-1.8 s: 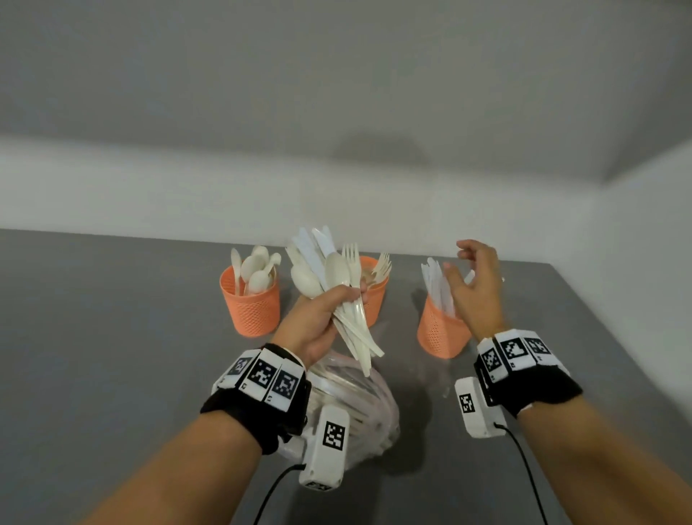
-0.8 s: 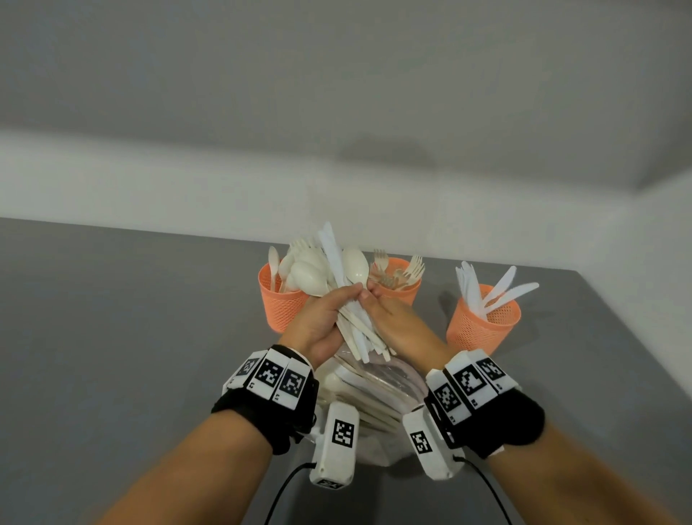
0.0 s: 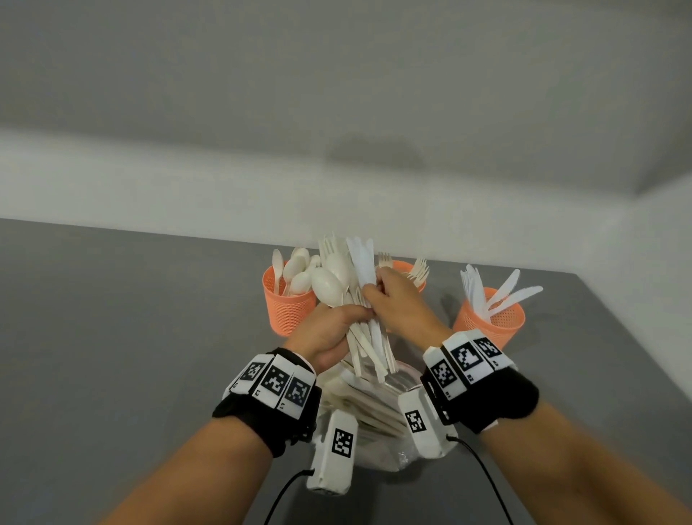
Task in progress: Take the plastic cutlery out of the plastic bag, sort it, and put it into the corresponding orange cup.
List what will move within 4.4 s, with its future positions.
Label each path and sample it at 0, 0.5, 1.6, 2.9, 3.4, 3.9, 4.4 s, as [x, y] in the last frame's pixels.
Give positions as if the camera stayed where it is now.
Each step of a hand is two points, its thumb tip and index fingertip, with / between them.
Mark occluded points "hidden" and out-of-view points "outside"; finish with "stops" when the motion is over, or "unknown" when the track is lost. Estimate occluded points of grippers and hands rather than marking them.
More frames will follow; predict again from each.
bunch of white plastic cutlery: [346, 303] [350, 296] [379, 290] [353, 275] [347, 282] [362, 285] [368, 287]
few white plastic knives: [369, 290] [386, 289] [482, 293] hidden hidden hidden hidden
left hand: [376, 316]/[388, 289] [380, 304]/[389, 283] [410, 289]/[418, 293] [380, 271]/[395, 273] [365, 267]/[369, 272] [380, 272]/[398, 272] [395, 272]/[415, 272]
right hand: [364, 286]/[372, 296] [379, 272]/[381, 279] [489, 265]/[502, 247] [361, 301]/[365, 274] [360, 275]/[375, 297] [375, 248]/[379, 239] [378, 285]/[378, 250]

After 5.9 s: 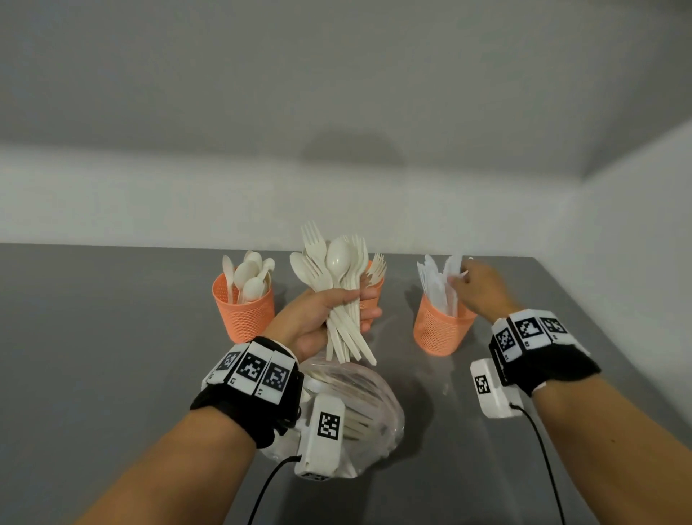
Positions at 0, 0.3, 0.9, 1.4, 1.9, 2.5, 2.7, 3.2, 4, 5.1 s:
bunch of white plastic cutlery: [337, 292] [336, 288] [293, 290] [285, 287] [288, 279] [282, 283] [286, 286] [274, 281] [278, 280] [284, 282]
few white plastic forks: hidden hidden hidden hidden hidden [310, 251] [314, 251] [377, 215] [365, 245] [381, 216]
left hand: [361, 293]/[372, 281] [358, 286]/[376, 282] [317, 277]/[331, 274] [307, 282]/[309, 270] [300, 269]/[312, 262] [303, 278]/[311, 269] [307, 282]/[316, 272] [290, 275]/[288, 260] [294, 274]/[296, 260] [299, 276]/[303, 267]
right hand: [453, 272]/[460, 280] [370, 262]/[371, 270] [352, 253]/[338, 256] [353, 253]/[352, 248] [316, 248]/[315, 227] [286, 237]/[294, 234] [296, 239]/[303, 248] [384, 211]/[377, 202] [357, 235]/[357, 227] [403, 181]/[393, 187]

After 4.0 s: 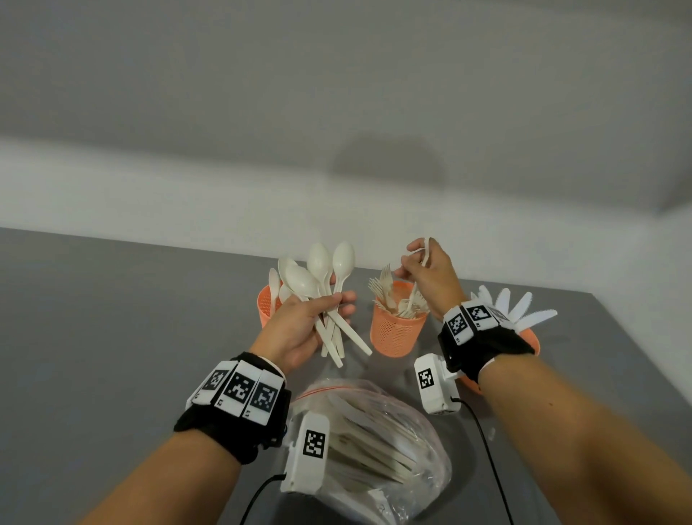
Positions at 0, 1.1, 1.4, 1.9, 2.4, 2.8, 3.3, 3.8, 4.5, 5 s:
clear plastic zip bag: [372, 451] [372, 451] [372, 451] [372, 451] [372, 451] [372, 451] [372, 451] [367, 451] [331, 424] [325, 430]
bunch of white plastic cutlery: [324, 300] [330, 303] [330, 300] [331, 278] [370, 240] [335, 256] [292, 292] hidden hidden hidden
orange mesh cup of spoons: [268, 307] [268, 307] [268, 307] [268, 307] [268, 307] [280, 324] [283, 324] [279, 353] stops
few white plastic forks: [419, 273] [443, 246] [402, 300] hidden hidden hidden hidden hidden hidden hidden
left hand: [341, 296]/[344, 281] [346, 298]/[351, 290] [343, 295]/[354, 283] [340, 257]/[354, 278] [307, 310]/[264, 264] [306, 289]/[283, 272] [312, 323]/[291, 274] [338, 358]/[321, 372] [280, 415]/[316, 361] [283, 415]/[294, 365]
right hand: [406, 259]/[408, 251] [463, 208]/[451, 212] [411, 244]/[409, 243] [318, 297]/[314, 266] [348, 251]/[353, 236] [320, 253]/[324, 249] [319, 245]/[306, 251] [336, 370]/[343, 382] [337, 447]/[343, 404] [329, 447]/[339, 403]

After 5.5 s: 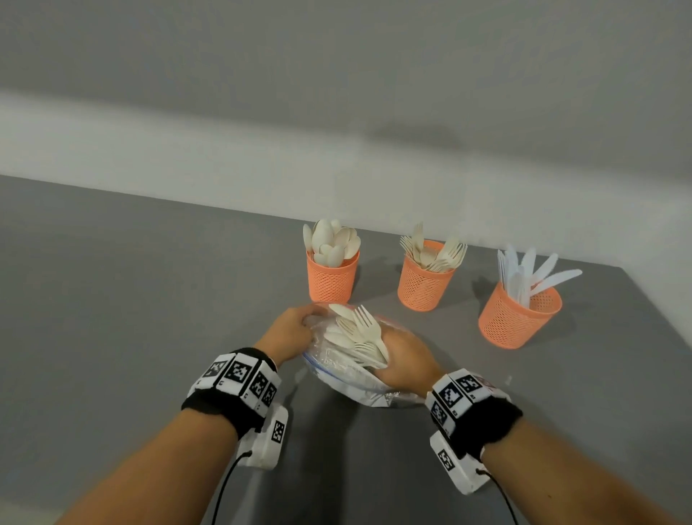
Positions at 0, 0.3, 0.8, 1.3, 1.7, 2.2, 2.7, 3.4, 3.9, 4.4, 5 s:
clear plastic zip bag: [355, 366] [348, 354] [367, 347] [376, 350] stops
bunch of white plastic cutlery: [360, 338] [368, 330] [407, 288] [436, 276] [371, 292] [353, 276] [359, 273] [350, 268] [353, 272] [361, 274] [389, 276]
bunch of white plastic knives: hidden hidden hidden hidden hidden hidden hidden [371, 258] [377, 261] [383, 260] [440, 255]
left hand: [309, 335]/[333, 315] [328, 335]/[345, 312] [315, 343]/[323, 309] [380, 287]/[359, 276] [398, 270]/[402, 272] [370, 253]/[368, 252] [377, 263]/[389, 259] [368, 261]/[384, 253] [369, 275]/[387, 258] [383, 280]/[400, 264] [411, 271]/[426, 271]
right hand: [357, 360]/[351, 321] [356, 350]/[357, 326] [380, 303]/[395, 287] [410, 269]/[412, 256] [349, 329]/[346, 294] [375, 276]/[380, 278] [376, 271]/[378, 273] [368, 288]/[362, 259] [376, 297]/[372, 268] [376, 291]/[387, 279] [423, 274]/[410, 261]

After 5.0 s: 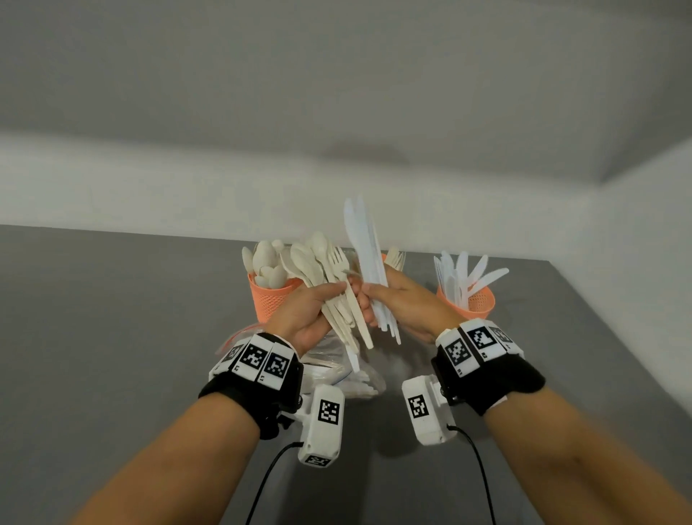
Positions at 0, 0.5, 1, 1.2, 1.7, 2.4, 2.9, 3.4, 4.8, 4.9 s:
bunch of white plastic cutlery: [327, 292] [348, 302] [351, 306] [354, 299] [350, 296] [322, 280] [315, 275] [338, 285] [312, 289] [312, 289]
bunch of white plastic knives: [371, 268] [383, 275] [384, 275] [389, 275] [485, 256] [460, 280] stops
white plastic knife: hidden hidden hidden hidden hidden hidden [376, 329] [483, 268] hidden hidden
left hand: [347, 286]/[361, 284] [359, 301]/[377, 297] [373, 291]/[391, 295] [378, 293]/[394, 290] [373, 284]/[373, 275] [345, 262]/[338, 262] [336, 259]/[327, 257] [367, 283]/[366, 273] [340, 275]/[350, 271] [334, 271]/[348, 270]
right hand: [359, 288]/[347, 275] [365, 274]/[373, 303] [364, 301]/[368, 304] [370, 293]/[367, 296] [466, 249]/[464, 255] [370, 329]/[366, 292] [374, 331]/[363, 302] [482, 252]/[477, 252] [337, 285]/[337, 280] [338, 278]/[339, 280]

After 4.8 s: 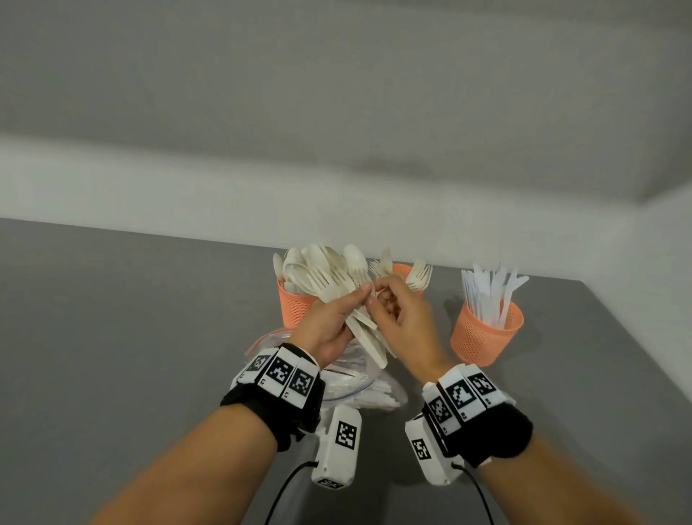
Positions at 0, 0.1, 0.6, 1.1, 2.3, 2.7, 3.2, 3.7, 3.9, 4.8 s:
bunch of white plastic forks: hidden hidden [384, 295] [370, 298] [368, 298] [374, 301] [379, 298] [371, 299] [373, 293] [371, 291]
left hand: [370, 285]/[379, 282] [364, 282]/[377, 281] [352, 277]/[358, 276] [349, 279]/[372, 282] [349, 289]/[371, 278] [354, 299]/[365, 281] [355, 295]/[368, 284] [354, 294]/[367, 283] [359, 296]/[370, 284] [351, 268]/[373, 273]
right hand: [367, 296]/[367, 290] [368, 288]/[369, 291] [379, 259]/[374, 266] [352, 302]/[347, 299] [348, 308]/[348, 294] [365, 305]/[358, 300] [349, 298]/[351, 288] [358, 300]/[356, 297] [366, 293]/[361, 295] [346, 294]/[352, 289]

